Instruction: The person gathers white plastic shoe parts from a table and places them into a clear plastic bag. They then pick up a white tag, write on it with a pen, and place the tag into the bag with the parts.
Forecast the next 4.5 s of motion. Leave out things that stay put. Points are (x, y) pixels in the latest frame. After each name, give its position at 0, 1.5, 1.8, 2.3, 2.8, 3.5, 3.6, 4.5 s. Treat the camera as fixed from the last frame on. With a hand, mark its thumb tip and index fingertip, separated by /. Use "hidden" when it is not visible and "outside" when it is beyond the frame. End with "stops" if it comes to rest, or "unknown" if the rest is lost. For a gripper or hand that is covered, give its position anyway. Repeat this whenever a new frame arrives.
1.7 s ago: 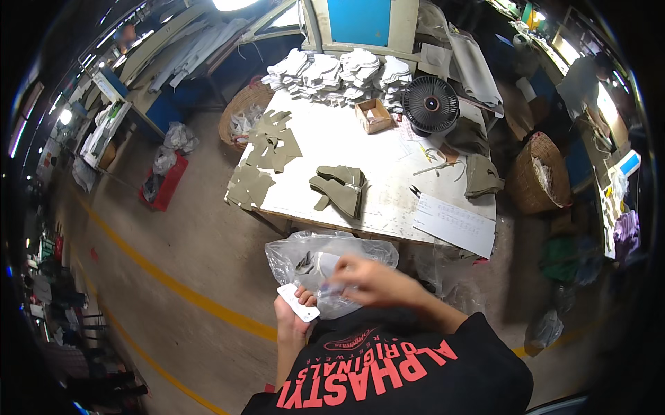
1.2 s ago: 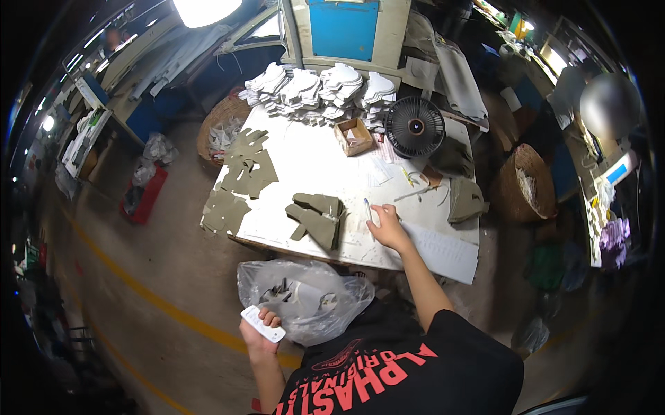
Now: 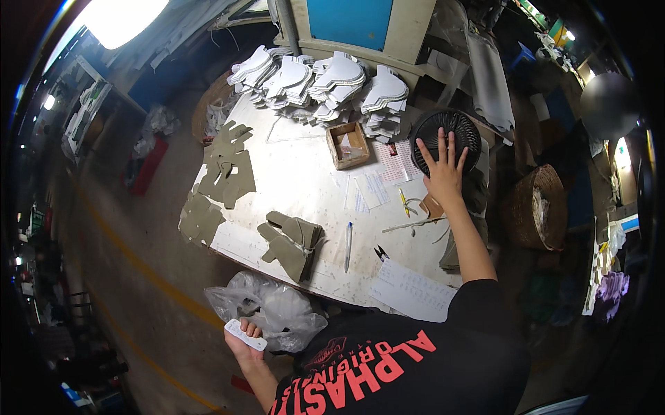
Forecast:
white tag: (245, 335) (249, 350) (248, 350) (248, 346) (248, 347) hidden hidden hidden
clear plastic bag: (267, 311) (272, 313) (271, 313) (271, 311) (270, 311) (267, 327) stops
bundle of white shoe parts: (386, 91) (386, 93) (385, 94) (382, 94) (384, 91) hidden hidden (277, 294)
left hand: (226, 322)/(236, 327) (231, 334)/(241, 340) (227, 335)/(241, 343) (229, 331)/(241, 339) (228, 333)/(239, 339) (233, 317)/(241, 322) (230, 315)/(239, 320) (226, 319)/(229, 317)
right hand: (427, 177)/(419, 139) (381, 73)/(399, 69) (382, 79)/(385, 88) (379, 80)/(382, 92) (383, 75)/(386, 76) (248, 287)/(243, 271) (250, 301)/(244, 285) (291, 267)/(283, 272)

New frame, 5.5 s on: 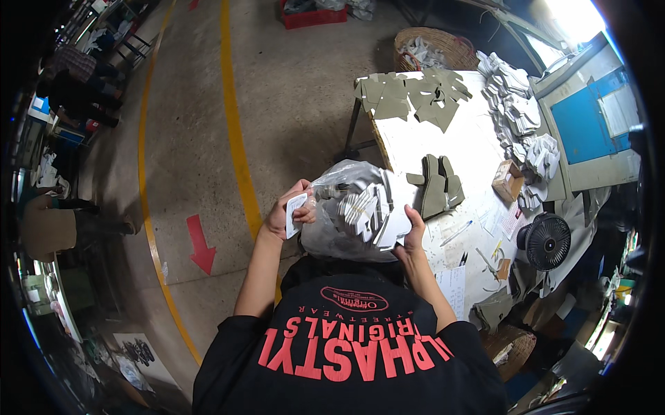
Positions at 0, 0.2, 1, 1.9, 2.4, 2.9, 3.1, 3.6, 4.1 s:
white tag: (294, 214) (299, 210) (276, 221) (291, 233) (293, 242) (295, 237) (297, 241) (300, 229) (301, 217)
bundle of white shoe parts: (374, 213) (364, 197) (338, 217) (344, 213) (339, 217) (339, 217) (341, 216) (348, 217) (332, 212)
large bundle of white shoe parts: (540, 156) (540, 156) (540, 156) (540, 156) (540, 149) (538, 151) (542, 158) (530, 196) (407, 202)
right hand: (407, 206)/(390, 200) (394, 201)/(378, 192) (384, 196)/(406, 172) (544, 175)/(530, 176) (542, 149)/(541, 162) (541, 156)/(535, 166) (548, 170)/(540, 164) (533, 221)/(530, 190) (437, 223)/(414, 197)

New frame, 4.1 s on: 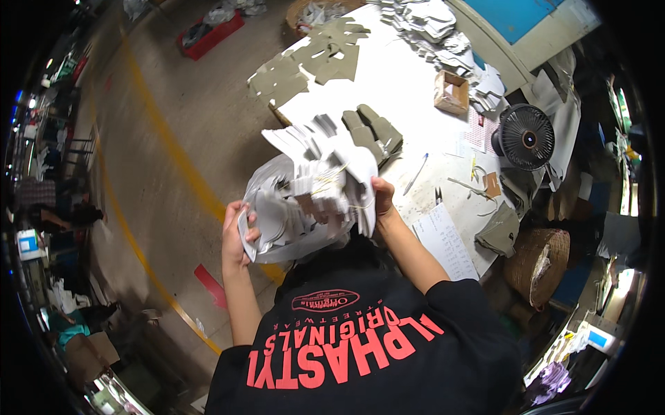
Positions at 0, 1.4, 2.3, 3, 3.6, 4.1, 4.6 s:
white tag: (246, 234) hidden hidden (241, 214) (238, 209) (235, 206) (229, 214)
clear plastic bag: (289, 213) (292, 202) (287, 200) (287, 202) (279, 204) (285, 195) (286, 195)
bundle of white shoe parts: (272, 216) (264, 227) (258, 227) (263, 223) (261, 223) hidden hidden
large bundle of white shoe parts: (329, 174) (308, 199) (304, 210) (308, 205) (314, 199) (290, 189) (285, 192)
left hand: (242, 209)/(243, 206) (266, 196)/(265, 172) (256, 193)/(258, 162) (254, 200)/(256, 166) (249, 189)/(256, 161) (246, 192)/(251, 161) (236, 201)/(233, 161)
right hand: (372, 179)/(341, 163) (332, 223)/(320, 183) (339, 237)/(313, 207) (334, 235)/(320, 183) (361, 197)/(328, 185) (317, 186)/(298, 168) (312, 189)/(316, 144)

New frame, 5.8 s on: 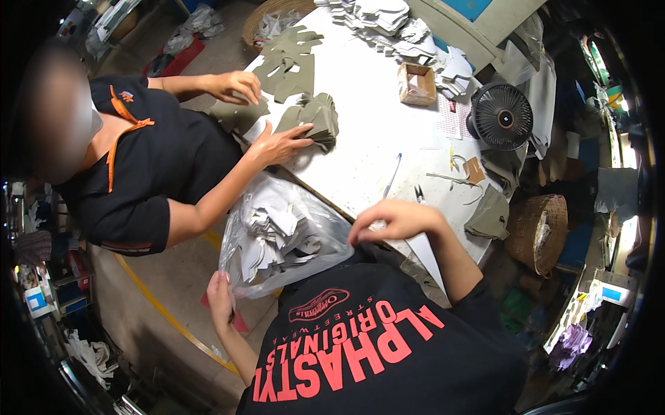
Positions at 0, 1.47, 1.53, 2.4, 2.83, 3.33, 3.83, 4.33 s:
white tag: (232, 302) hidden hidden (247, 293) (244, 290) (253, 283) stops
clear plastic bag: (283, 236) (271, 244) (270, 245) (282, 233) (282, 229) (282, 227) stops
large bundle of white shoe parts: (270, 223) (264, 245) (263, 245) (270, 216) (273, 213) (270, 212) (269, 218) (272, 210)
rubber-banded bundle of white shoe parts: (454, 74) (448, 73) (450, 71) (380, 141) (376, 169) stops
small bundle of white pieces: hidden hidden hidden hidden (448, 91) (448, 91) (442, 80) (448, 69)
left hand: (220, 272)/(229, 279) (228, 275)/(233, 277) (227, 276)/(232, 277) (237, 271)/(243, 278) (237, 264)/(242, 271) (248, 261)/(247, 270) (242, 263)/(240, 269) (244, 260)/(248, 267)
right hand: (364, 239)/(354, 243) (450, 66)/(453, 74) (450, 65)/(458, 77) (426, 148)/(403, 129) (407, 172)/(385, 161) (393, 157)/(399, 158) (431, 92)/(452, 72) (437, 80)/(456, 73)

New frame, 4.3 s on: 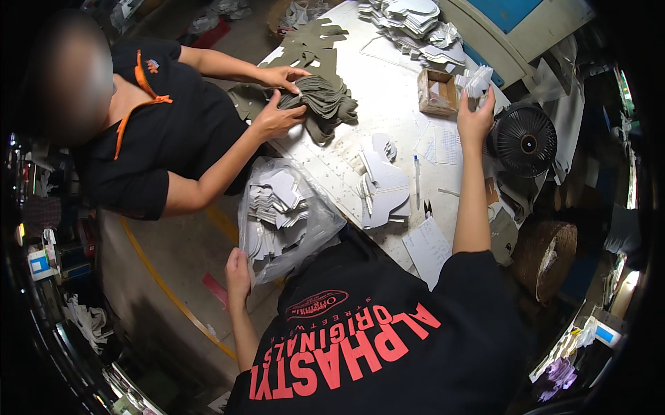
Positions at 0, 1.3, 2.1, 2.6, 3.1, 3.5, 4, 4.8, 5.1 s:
white tag: (251, 274) (251, 311) (365, 216) (357, 216) (357, 215) (353, 219) (333, 205) (334, 204) (331, 209)
clear plastic bag: (287, 220) (303, 269) (335, 269) (338, 254) (339, 250) (339, 253) (334, 259) stops
large bundle of white shoe parts: (276, 204) (298, 263) (336, 272) (343, 258) (344, 253) (344, 257) stops
small bundle of white pieces: (474, 82) (377, 268) (422, 223) (400, 197) (400, 195) (384, 193) (368, 209) (369, 207) (372, 205)
left hand: (243, 251)/(246, 259) (250, 278)/(253, 297) (369, 193)/(370, 186) (366, 193)/(367, 186) (368, 193)/(367, 186) (361, 195)/(362, 187) (345, 198)/(362, 184) (346, 195)/(359, 181) (344, 198)/(359, 187)
right hand: (461, 91)/(483, 86) (407, 250)/(393, 232) (410, 225)/(435, 213) (391, 199)/(410, 183) (395, 197)/(413, 181) (379, 206)/(401, 182) (361, 223)/(379, 199) (365, 227)/(384, 196) (367, 226)/(385, 194)

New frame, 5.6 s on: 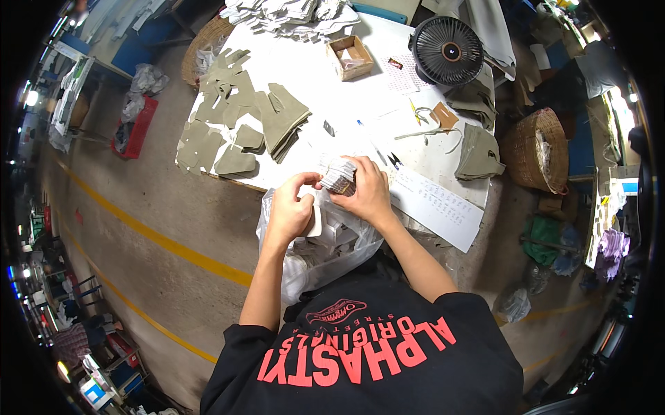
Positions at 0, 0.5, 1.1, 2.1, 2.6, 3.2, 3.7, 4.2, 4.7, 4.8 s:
white tag: (314, 221) (326, 219) (302, 206) (310, 219) (308, 212) (314, 227) (324, 233) (308, 320) (319, 337) (319, 341)
clear plastic bag: (318, 241) (318, 241) (318, 241) (318, 241) (318, 241) (318, 241) (315, 237) (302, 245) (289, 258) (290, 262)
large bundle of white shoe parts: (327, 234) (327, 234) (327, 234) (327, 234) (327, 234) (327, 234) (327, 239) (297, 244) (277, 247) (281, 250)
rubber-banded bundle of white shoe parts: (331, 146) (331, 146) (331, 146) (331, 146) (331, 146) (331, 146) (311, 164) (335, 189) (272, 308) (279, 308)
small bundle of white pieces: (338, 175) (333, 174) (328, 178) (328, 173) (325, 171) (332, 174) (321, 181) (377, 183) (331, 287) (336, 295)
left hand: (304, 198)/(318, 177) (315, 190)/(306, 178) (308, 177)/(313, 174) (307, 190)/(314, 179) (288, 192)/(292, 173) (305, 205)/(295, 178) (323, 213)/(319, 198) (316, 294)/(313, 274) (331, 318)/(327, 315) (333, 325)/(328, 322)
right hand: (334, 196)/(346, 159) (324, 190)/(345, 155) (322, 196)/(338, 161) (315, 189)/(335, 157) (315, 184)/(342, 160) (353, 158)/(357, 155) (333, 161)/(342, 152) (398, 169)/(378, 145) (339, 269)/(312, 246) (342, 277)/(316, 254)

